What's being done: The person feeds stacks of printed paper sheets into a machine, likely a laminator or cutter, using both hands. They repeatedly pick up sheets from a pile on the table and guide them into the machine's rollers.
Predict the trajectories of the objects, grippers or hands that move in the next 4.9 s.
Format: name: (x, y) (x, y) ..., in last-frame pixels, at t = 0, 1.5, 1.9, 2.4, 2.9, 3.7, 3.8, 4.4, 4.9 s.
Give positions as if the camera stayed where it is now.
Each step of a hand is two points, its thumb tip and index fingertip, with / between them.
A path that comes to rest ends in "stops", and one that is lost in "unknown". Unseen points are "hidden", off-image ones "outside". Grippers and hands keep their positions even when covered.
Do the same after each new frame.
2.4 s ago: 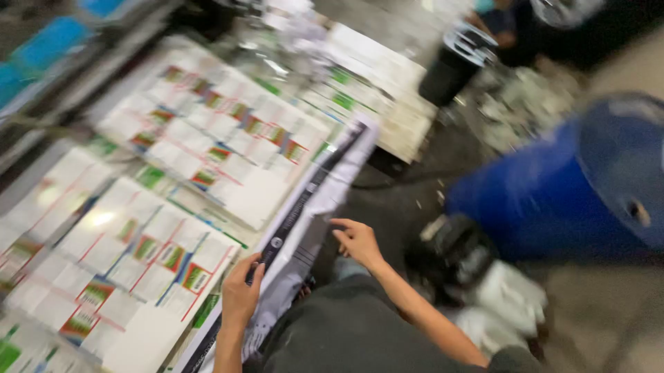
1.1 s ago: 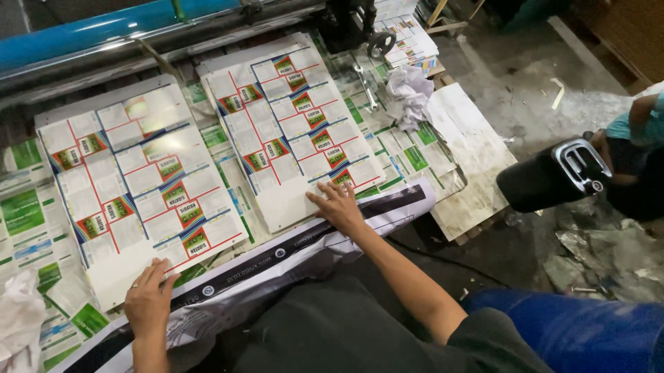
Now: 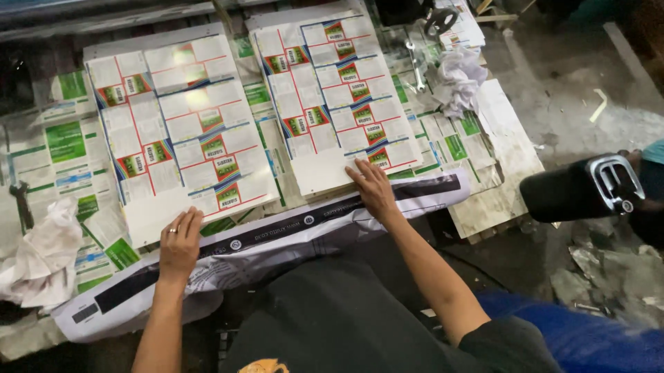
stack of printed sheets: (178, 133) (156, 150) (169, 129) (170, 128) (168, 125) (176, 130) (176, 127) (185, 131) (179, 125)
stack of printed sheets: (334, 100) (318, 94) (328, 87) (323, 95) (330, 96) (331, 98) (333, 100) (335, 101) (335, 92)
left hand: (196, 228)/(198, 212) (194, 215)/(193, 210) (205, 214)/(203, 210) (200, 211)/(200, 197) (199, 208)/(195, 193) (199, 209)/(196, 195) (199, 208)/(197, 194) (206, 209)/(195, 187) (203, 205)/(196, 186)
right hand: (358, 182)/(348, 167) (352, 176)/(337, 162) (352, 173)/(341, 158) (350, 180)/(340, 163) (350, 181)/(341, 162) (353, 183)/(345, 164) (354, 182)/(345, 165) (348, 185)/(346, 164) (355, 169)/(346, 151)

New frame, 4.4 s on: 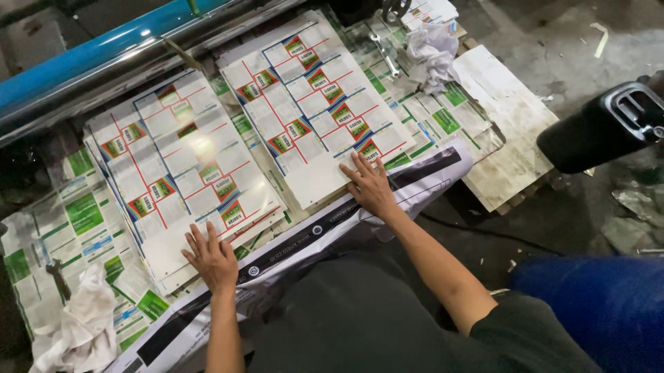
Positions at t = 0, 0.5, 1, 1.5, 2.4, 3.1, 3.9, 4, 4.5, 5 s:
stack of printed sheets: (185, 174) (180, 170) (183, 176) (182, 174) (202, 172) (240, 173) stops
left hand: (224, 241)/(209, 223) (221, 238)/(211, 222) (230, 247)/(222, 229) (212, 249)/(208, 230) (275, 235)/(254, 214) (438, 275)/(443, 243) (434, 224)/(452, 216) (441, 224)/(460, 218) (478, 192)/(495, 189) (496, 169)/(511, 166)
right hand: (349, 184)/(341, 164) (351, 166)/(337, 152) (353, 184)/(340, 173) (355, 181)/(342, 170) (360, 221)/(367, 196) (467, 318)/(468, 314) (496, 293)/(495, 290) (497, 289)/(497, 285) (528, 282)/(529, 281) (559, 225)/(558, 223)

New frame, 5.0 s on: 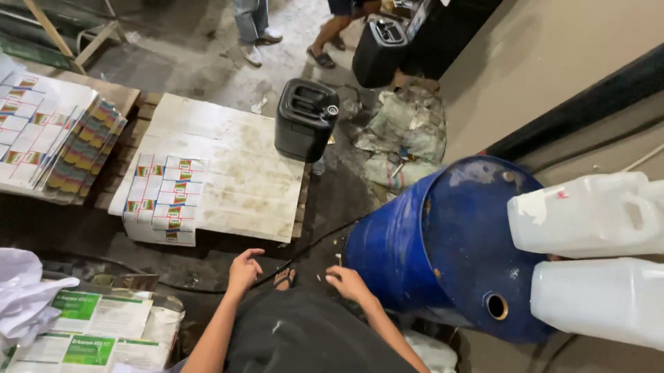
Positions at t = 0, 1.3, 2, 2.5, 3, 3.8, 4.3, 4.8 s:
left hand: (253, 267)/(263, 250) (249, 261)/(255, 252) (251, 309)/(254, 296) outside outside outside outside outside
right hand: (328, 278)/(328, 270) (349, 266)/(350, 261) (368, 298)/(367, 292) (334, 340)/(334, 334) outside outside outside outside

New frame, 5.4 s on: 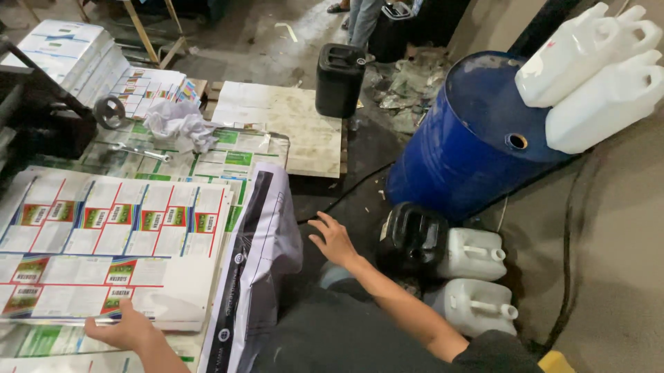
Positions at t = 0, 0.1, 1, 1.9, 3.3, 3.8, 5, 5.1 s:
stack of printed sheets: (109, 243) (110, 244) (105, 244) (148, 205) stops
left hand: (126, 301)/(89, 315) (124, 300)/(85, 314) (149, 300)/(103, 308) (215, 184)/(195, 170) (296, 181)/(297, 180) (302, 195)/(296, 196) (295, 199)/(298, 186) (300, 195)/(304, 181)
right hand: (311, 237)/(311, 222) (322, 237)/(322, 223) (349, 231)/(349, 225) (397, 246)/(399, 248) (398, 226)/(397, 230) (393, 207)/(393, 211) (391, 208)/(390, 212) (388, 205)/(388, 209)

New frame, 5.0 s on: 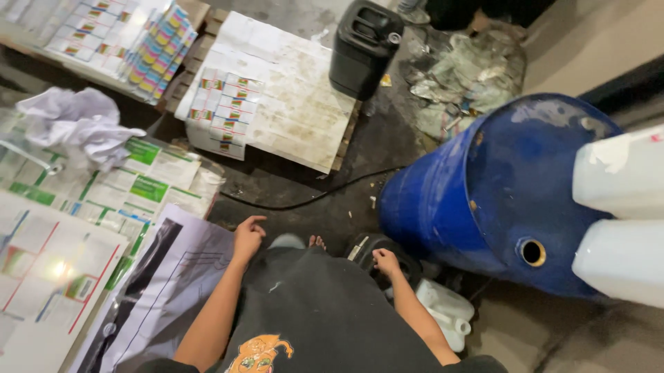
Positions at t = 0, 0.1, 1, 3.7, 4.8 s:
stack of printed sheets: (47, 290) (47, 290) outside (18, 246) (18, 246)
left hand: (256, 235)/(265, 219) (260, 236)/(270, 218) outside outside outside
right hand: (372, 251)/(371, 253) (370, 247)/(369, 250) (80, 323)/(53, 303) outside/(80, 355) outside/(68, 348)

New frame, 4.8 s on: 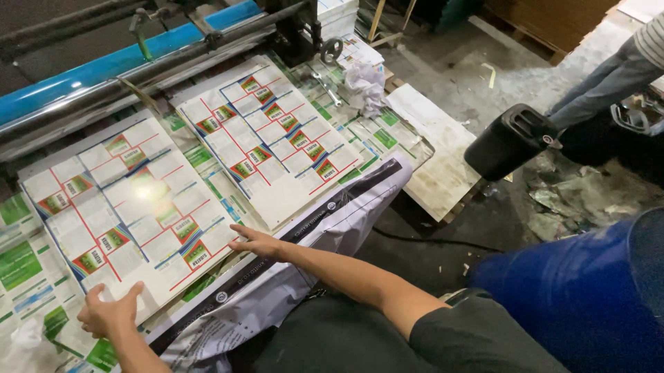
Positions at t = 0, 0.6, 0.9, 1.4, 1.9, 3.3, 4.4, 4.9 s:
stack of printed sheets: (130, 212) (123, 222) (118, 223) (117, 219) (140, 213) (143, 205) (140, 205) (137, 210)
left hand: (139, 285)/(100, 286) (142, 284)/(94, 291) (141, 286)/(94, 293) (142, 283)/(94, 291) (145, 271)/(100, 273) (211, 255)/(179, 249) stops
right hand: (230, 244)/(231, 226) (226, 263)/(222, 230) (228, 266)/(221, 229) (227, 267)/(219, 233) (234, 259)/(229, 220) (302, 214)/(302, 186) stops

